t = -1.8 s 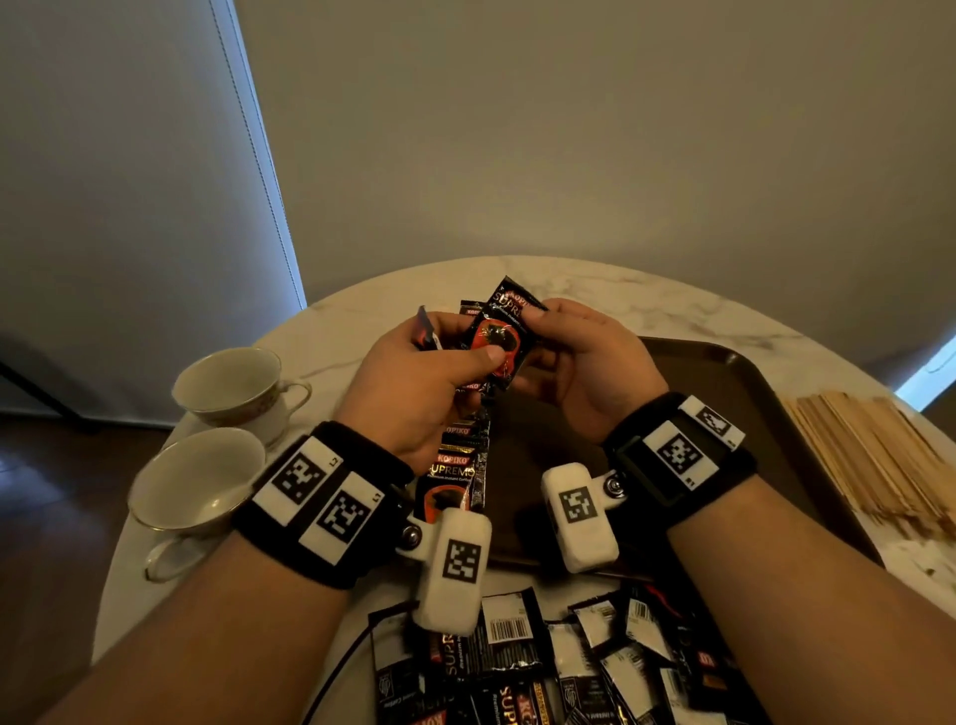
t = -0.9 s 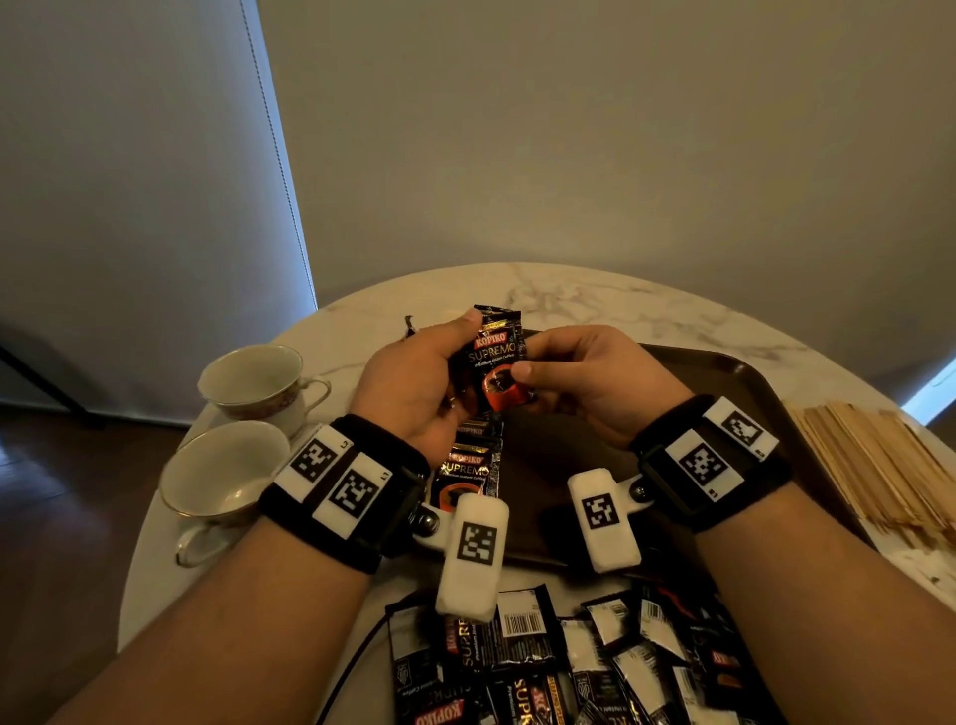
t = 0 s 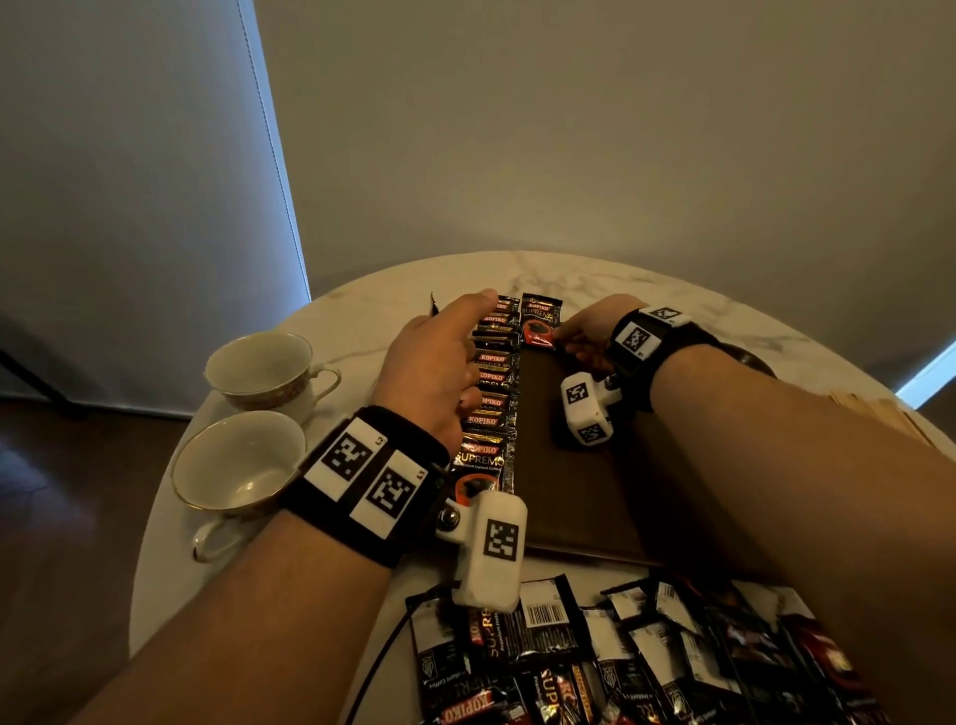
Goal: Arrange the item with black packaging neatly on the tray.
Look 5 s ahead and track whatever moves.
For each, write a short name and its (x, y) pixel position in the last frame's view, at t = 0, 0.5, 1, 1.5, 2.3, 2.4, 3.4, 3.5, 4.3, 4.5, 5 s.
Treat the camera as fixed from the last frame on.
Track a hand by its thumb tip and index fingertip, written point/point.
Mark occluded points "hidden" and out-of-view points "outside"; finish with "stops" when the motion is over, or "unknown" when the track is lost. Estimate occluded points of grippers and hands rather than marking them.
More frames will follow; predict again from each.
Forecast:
black Kopiko coffee sachet: (435, 308) (463, 348) (510, 327) (521, 343) (541, 351) (537, 348) (545, 333) stops
left hand: (493, 294)/(476, 323) (459, 257)/(520, 330) (490, 319)/(500, 311) (507, 334)/(510, 311) (531, 362)/(543, 310) (526, 365)/(537, 305) (480, 315)/(468, 286) (480, 315)/(465, 286) (475, 315)/(463, 289) (478, 310)/(472, 287) (536, 496)/(524, 498)
right hand: (554, 336)/(562, 338) (559, 331)/(564, 338) (534, 315)/(532, 320) (539, 334)/(524, 307) (553, 302)/(537, 311) (549, 298)/(530, 314) (567, 343)/(568, 339) (566, 342)/(567, 342) (568, 331)/(564, 335) (565, 313)/(565, 321) (538, 574)/(511, 512)

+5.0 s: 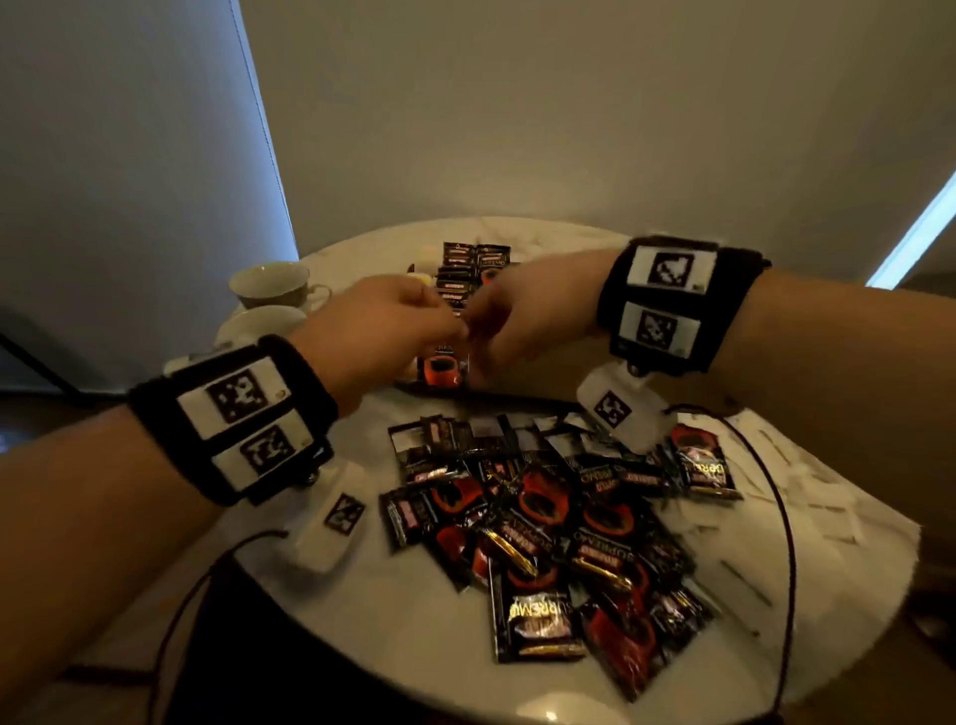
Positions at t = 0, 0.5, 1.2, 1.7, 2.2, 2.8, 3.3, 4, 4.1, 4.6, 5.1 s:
bunch of black coffee sachets: (515, 523) (512, 540) (452, 478) (459, 480) (446, 480) (420, 476) (400, 475) (408, 454) (405, 436) (434, 375) (452, 297)
left hand: (465, 323)/(458, 326) (489, 620)/(477, 452) (423, 543)/(423, 424) (413, 529)/(412, 445) (404, 528)/(403, 468) (401, 552)/(394, 429) (401, 453)/(373, 443) (387, 456)/(376, 433) (402, 448)/(386, 427) (441, 372)/(410, 351) (482, 396)/(398, 323)
right hand: (470, 376)/(455, 350) (584, 665)/(485, 480) (509, 565)/(449, 449) (516, 504)/(485, 418) (500, 487)/(446, 385) (450, 522)/(417, 437) (431, 488)/(382, 425) (428, 493)/(388, 412) (425, 463)/(387, 403) (438, 420)/(412, 350) (452, 316)/(453, 277)

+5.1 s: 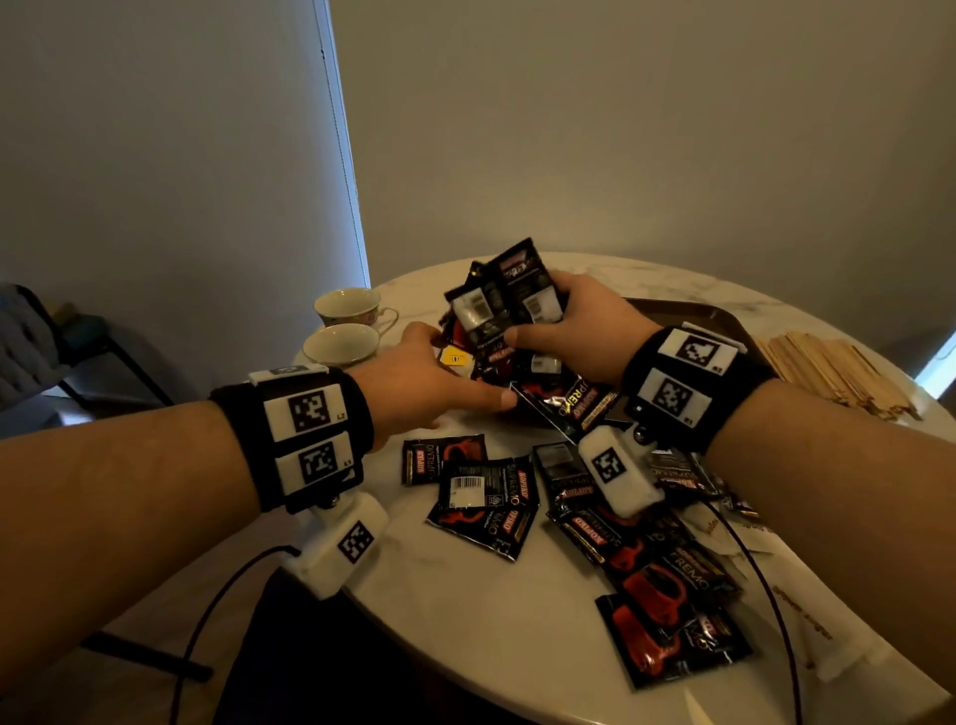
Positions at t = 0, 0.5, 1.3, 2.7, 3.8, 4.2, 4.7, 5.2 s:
bunch of black coffee sachets: (505, 317) (553, 271) (549, 265) (471, 274) (489, 275) (500, 273) (499, 269) (496, 277)
black Kopiko coffee sachet: hidden hidden hidden (559, 238) (542, 240) (541, 249) (535, 245) (541, 257)
left hand: (528, 401)/(456, 339) (514, 357)/(513, 334) (519, 267)/(530, 255) (486, 274)/(489, 252) (503, 288)/(501, 273) (515, 281)/(509, 265) (529, 278)/(530, 268) (527, 293)/(527, 280)
right hand: (504, 333)/(506, 298) (551, 273)/(555, 250) (561, 274)/(557, 261) (553, 258)/(553, 238) (556, 259)/(563, 255) (540, 287)/(537, 278) (533, 273)/(535, 267) (546, 263)/(543, 259)

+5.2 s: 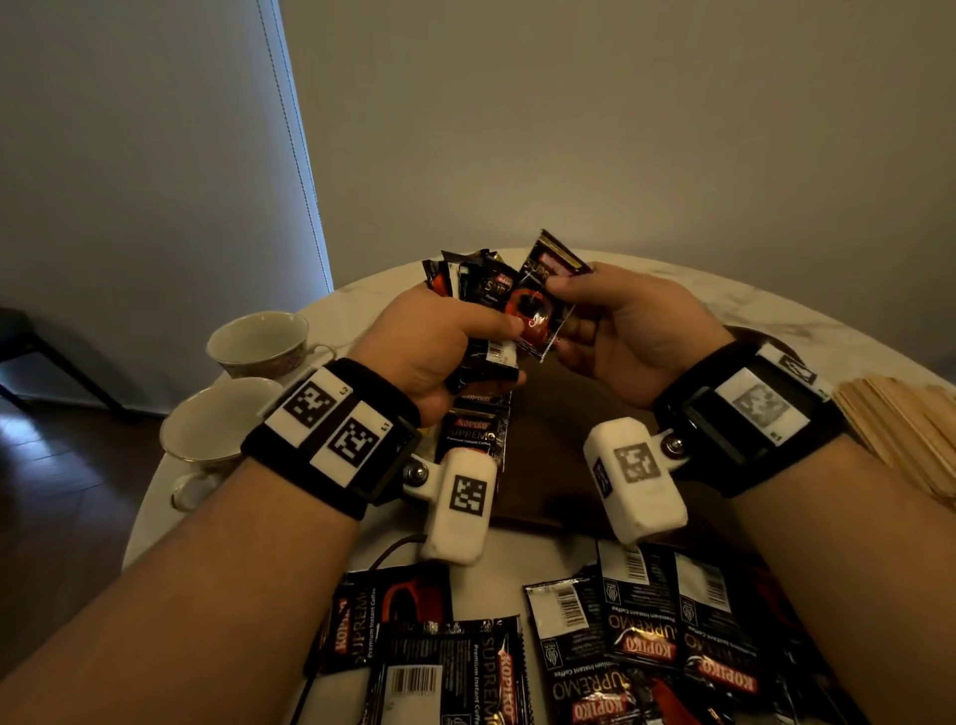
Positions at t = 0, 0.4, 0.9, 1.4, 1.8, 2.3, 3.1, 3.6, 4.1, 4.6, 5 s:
bunch of black coffee sachets: (474, 306) (470, 304) (436, 288) (433, 291) (438, 293) (459, 301) (464, 305) (454, 301) (470, 293) (472, 300) (452, 295)
black Kopiko coffee sachet: (542, 294) (534, 288) (571, 287) (515, 323) (525, 329) stops
black Kopiko coffee sachet: hidden hidden hidden hidden hidden hidden (457, 286) (549, 297) (523, 312) (535, 319) (516, 302)
black Kopiko coffee sachet: hidden hidden hidden hidden hidden hidden hidden hidden hidden (495, 287) (471, 282)
left hand: (520, 334)/(519, 309) (517, 324)/(517, 310) (475, 284)/(483, 286) (462, 292)/(470, 285) (464, 296)/(475, 290) (485, 311)/(492, 310) (495, 316)/(491, 314) (482, 279)/(489, 289) (520, 335)/(512, 291) (511, 337)/(506, 311) (494, 315)/(487, 303)
right hand: (548, 288)/(542, 278) (570, 259)/(564, 268) (600, 310)/(599, 302) (555, 335)/(568, 336) (577, 330)/(569, 329) (577, 312)/(572, 316) (580, 296)/(574, 293) (562, 280)/(561, 288) (535, 303)/(526, 274) (545, 294)/(532, 294) (540, 308)/(533, 297)

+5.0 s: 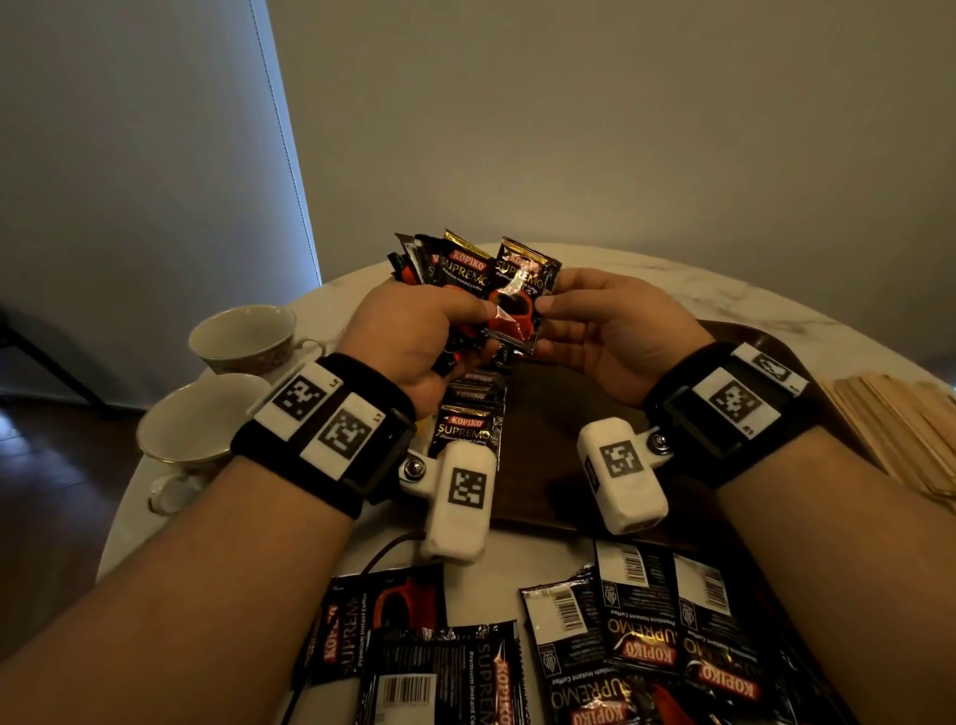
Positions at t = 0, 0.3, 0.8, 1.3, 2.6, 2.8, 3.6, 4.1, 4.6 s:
bunch of black coffee sachets: (447, 288) (429, 282) (433, 280) (455, 299) (449, 298) (434, 292) (433, 291) (449, 297) (459, 300)
black Kopiko coffee sachet: (518, 294) (563, 314) (533, 345) stops
black Kopiko coffee sachet: (466, 275) (444, 267) (440, 269) (486, 295) (537, 282) (546, 338) (532, 367) stops
black Kopiko coffee sachet: hidden hidden hidden hidden (458, 293) (444, 289) (439, 291) (493, 313) (512, 278)
left hand: (490, 310)/(482, 297) (466, 287)/(465, 283) (465, 284)/(462, 281) (491, 296)/(486, 299) (495, 297)/(491, 306) (476, 292)/(477, 301) (476, 286)/(477, 295) (511, 296)/(507, 303) (497, 268)/(507, 285)
right hand: (537, 303)/(529, 291) (581, 323)/(586, 316) (575, 332)/(567, 332) (557, 290)/(551, 305) (563, 303)/(561, 289) (577, 343)/(573, 332) (572, 333)/(565, 334) (523, 314)/(521, 317) (520, 275)/(511, 292)

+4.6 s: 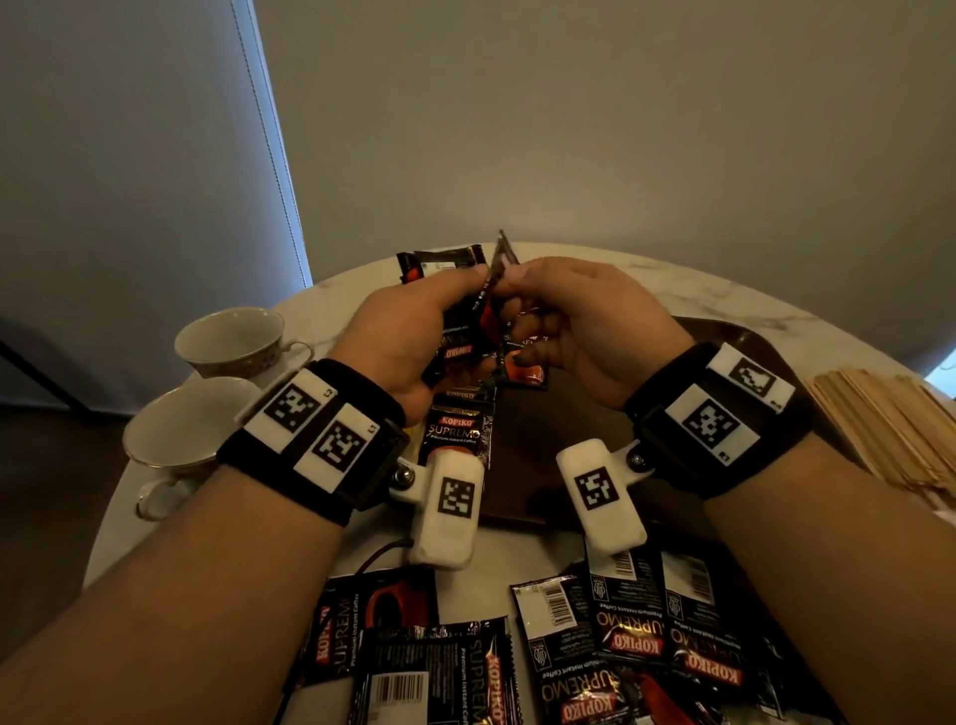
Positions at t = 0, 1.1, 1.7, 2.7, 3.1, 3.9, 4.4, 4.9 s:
bunch of black coffee sachets: (447, 300) (424, 301) (424, 302) (470, 329) (473, 321) (455, 313) (441, 313) (420, 306)
black Kopiko coffee sachet: (497, 280) (537, 341) (529, 379) stops
black Kopiko coffee sachet: hidden hidden hidden (472, 279) (505, 260) (528, 295) (513, 295) (532, 378)
left hand: (484, 269)/(495, 285) (461, 291)/(456, 295) (457, 293)/(454, 293) (506, 339)/(510, 321) (490, 300)/(495, 303) (502, 325)/(496, 306) (494, 322)/(482, 313) (458, 290)/(455, 294)
right hand: (507, 275)/(498, 292) (564, 339)/(566, 331) (563, 345)/(557, 345) (516, 314)/(514, 319) (540, 291)/(541, 285) (529, 294)/(522, 285) (536, 297)/(538, 280) (556, 364)/(551, 346)

